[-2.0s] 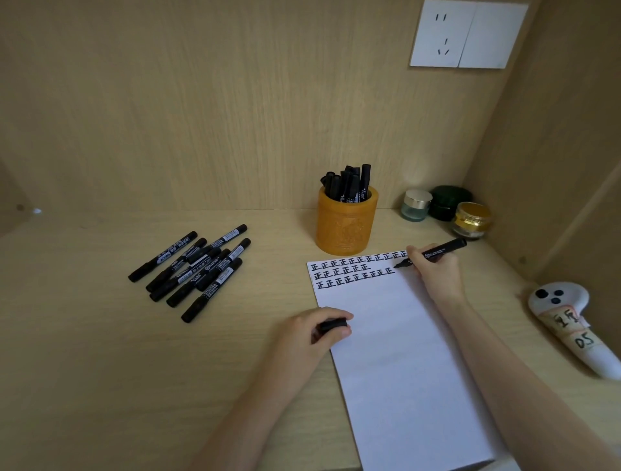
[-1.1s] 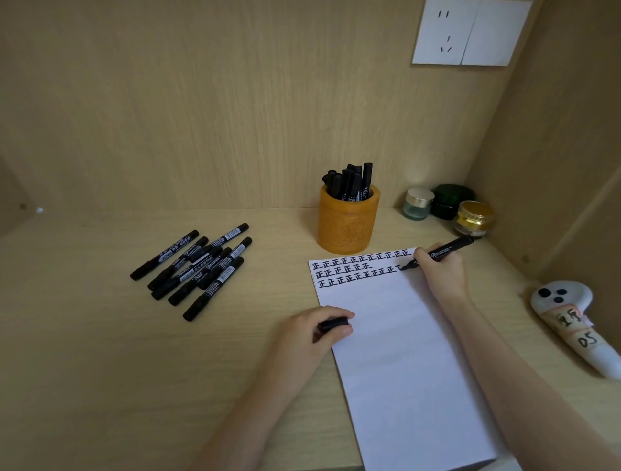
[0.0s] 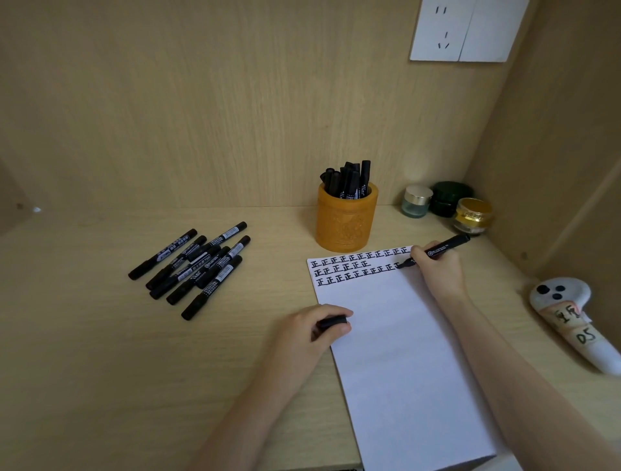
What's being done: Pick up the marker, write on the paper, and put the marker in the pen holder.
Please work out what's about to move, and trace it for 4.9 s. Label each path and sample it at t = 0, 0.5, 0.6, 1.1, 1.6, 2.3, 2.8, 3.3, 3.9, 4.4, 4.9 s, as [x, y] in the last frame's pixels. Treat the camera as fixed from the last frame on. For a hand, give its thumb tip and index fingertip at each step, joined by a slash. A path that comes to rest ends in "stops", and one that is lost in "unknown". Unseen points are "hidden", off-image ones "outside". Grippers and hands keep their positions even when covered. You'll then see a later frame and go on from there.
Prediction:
black marker: [435, 251] [434, 251] [437, 250] [444, 248] [409, 255] [355, 290] [350, 288] [329, 292] [386, 162] [366, 172] [364, 177]
black marker cap: [332, 321] [332, 322] [331, 322] [332, 322] [323, 309] [317, 308] [312, 307] hidden hidden hidden hidden
left hand: [349, 324]/[356, 309] [349, 324]/[356, 310] [349, 325]/[356, 311] [349, 324]/[356, 311] [338, 312]/[327, 296] [335, 310]/[323, 307] [330, 306]/[321, 305] [323, 290]/[319, 286] [324, 291]/[327, 287] [320, 291]/[324, 288] [304, 289]/[308, 284]
right hand: [413, 247]/[411, 256] [415, 247]/[413, 258] [418, 248]/[417, 257] [424, 243]/[423, 253] [387, 240]/[396, 259] [338, 276]/[358, 299] [331, 271]/[351, 303] [329, 298]/[329, 284] [388, 157]/[416, 127] [367, 170]/[370, 145] [363, 188]/[368, 156]

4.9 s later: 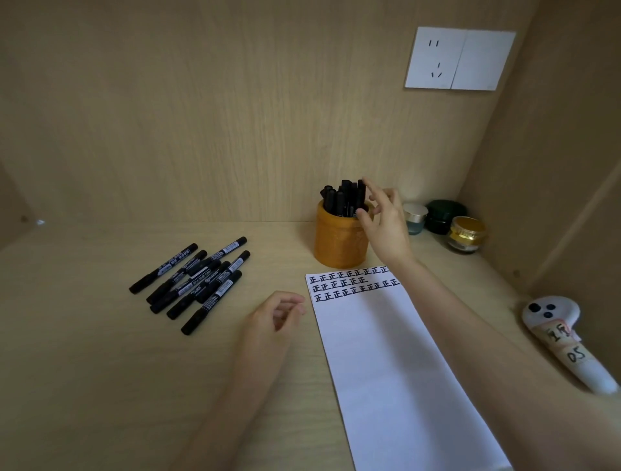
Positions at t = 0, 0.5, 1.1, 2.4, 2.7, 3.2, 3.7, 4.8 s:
black marker: [212, 302] [222, 292] [309, 296] [416, 270] [439, 264] stops
black marker cap: hidden hidden hidden [319, 335] [328, 342] stops
left hand: [302, 305]/[307, 301] [223, 312]/[214, 289] [291, 307]/[302, 291] [334, 335]/[337, 310] [344, 352]/[344, 333] [345, 350]/[351, 332] stops
right hand: [360, 207]/[365, 176] [337, 264]/[326, 261] [321, 281]/[318, 291] [405, 257]/[416, 270] [422, 250]/[409, 259] [416, 253]/[415, 269] [413, 257]/[418, 277] [416, 261]/[415, 275]

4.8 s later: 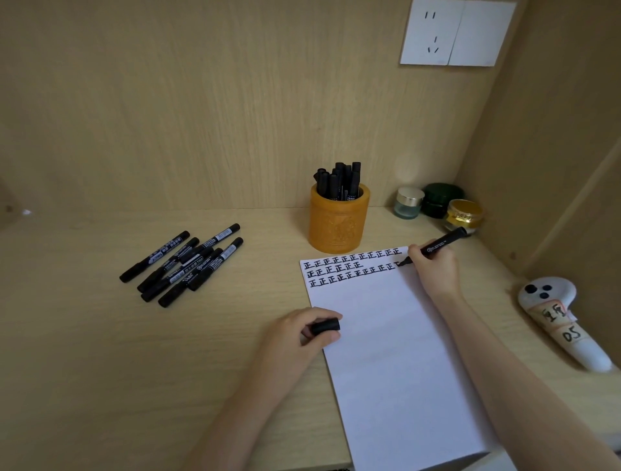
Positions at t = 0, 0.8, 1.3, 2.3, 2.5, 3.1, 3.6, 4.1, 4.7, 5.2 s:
black marker: [434, 246] [432, 246] [433, 246] [446, 244] [435, 243] [362, 286] [346, 291] [327, 283] [344, 235] [371, 157]
black marker cap: [325, 326] [325, 327] [325, 326] [324, 324] [321, 315] [319, 314] [312, 315] hidden hidden hidden
left hand: [339, 334]/[346, 317] [338, 334]/[345, 317] [339, 333]/[346, 316] [338, 331]/[345, 315] [334, 322]/[338, 304] [333, 320]/[323, 309] [329, 319]/[316, 319] [310, 300]/[305, 292] [314, 277]/[312, 263] [316, 298]/[324, 294]
right hand: [412, 245]/[411, 259] [409, 243]/[407, 257] [412, 245]/[410, 256] [423, 229]/[422, 249] [410, 230]/[413, 243] [336, 277]/[358, 296] [325, 283]/[341, 301] [330, 274]/[348, 301] [339, 239]/[346, 229] [372, 154]/[396, 117]

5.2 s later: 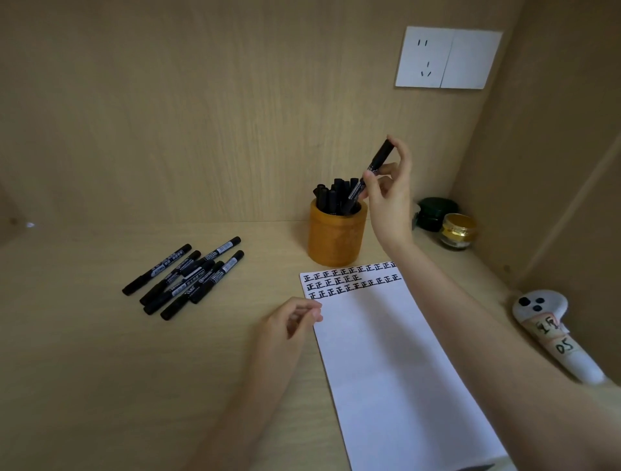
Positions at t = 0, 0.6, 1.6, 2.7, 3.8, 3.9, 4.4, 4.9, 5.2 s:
black marker: [369, 175] [350, 198] [358, 201] stops
black marker: [192, 290] [192, 290] [205, 287] [318, 295] [434, 262] [443, 260] [439, 262] stops
left hand: [316, 311]/[324, 307] [311, 306]/[319, 303] [225, 292]/[216, 273] [292, 302]/[298, 292] [330, 324]/[333, 302] [334, 330]/[332, 312] [335, 338]/[336, 326] stops
right hand: [370, 172]/[392, 137] [351, 198]/[347, 184] [331, 285]/[317, 280] [320, 280]/[307, 299] [404, 249]/[414, 270] [417, 248]/[420, 263] [418, 253]/[419, 266] [414, 255]/[412, 269] [415, 254]/[414, 269]

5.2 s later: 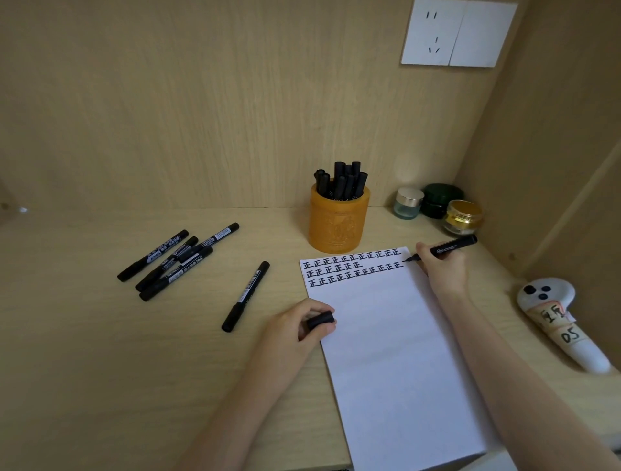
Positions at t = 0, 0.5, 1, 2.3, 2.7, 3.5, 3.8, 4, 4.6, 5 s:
black marker: [441, 249] [441, 249] [446, 250] [445, 250] [445, 250] [455, 246] [415, 251] [380, 270] [345, 285] [341, 287]
black marker cap: [320, 320] [320, 319] [320, 319] [320, 319] [319, 319] [319, 319] [316, 310] [313, 307] [311, 310] [308, 311]
left hand: [335, 324]/[337, 313] [336, 324]/[336, 312] [335, 324]/[336, 314] [335, 324]/[336, 313] [336, 326]/[336, 314] [334, 323]/[337, 312] [328, 315]/[332, 299] [326, 312]/[319, 298] [327, 313]/[318, 310] [324, 312]/[316, 309]
right hand: [418, 242]/[416, 257] [419, 244]/[415, 256] [423, 245]/[420, 257] [422, 249]/[418, 256] [425, 249]/[421, 258] [431, 231]/[431, 244] [391, 237]/[397, 254] [355, 256]/[376, 277] [328, 274]/[348, 294] [321, 275]/[349, 298]

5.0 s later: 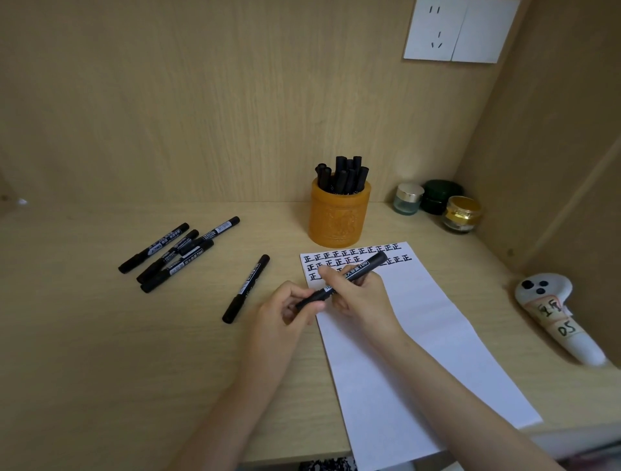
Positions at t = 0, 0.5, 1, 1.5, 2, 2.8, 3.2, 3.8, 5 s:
black marker: [342, 280] [324, 281] [357, 170] [337, 166] [337, 178] hidden hidden hidden hidden
black marker: [246, 288] [246, 288] [246, 288] [246, 288] [250, 276] [275, 257] [288, 267] [313, 257] [343, 263]
black marker cap: hidden hidden hidden hidden hidden hidden hidden [275, 299] [305, 314]
left hand: [325, 304]/[316, 302] [316, 281]/[317, 277] [292, 264]/[296, 260] [274, 272]/[278, 262] [265, 288]/[261, 266] [268, 272]/[269, 252] [288, 284]/[294, 292] [295, 287]/[296, 274] [318, 320]/[323, 304]
right hand: [322, 267]/[349, 290] [324, 283]/[324, 272] [357, 163]/[380, 127] [336, 162]/[341, 132] [334, 177]/[326, 159] [300, 234]/[300, 242] [292, 251]/[294, 258] [317, 243]/[327, 257] [326, 258]/[332, 277]

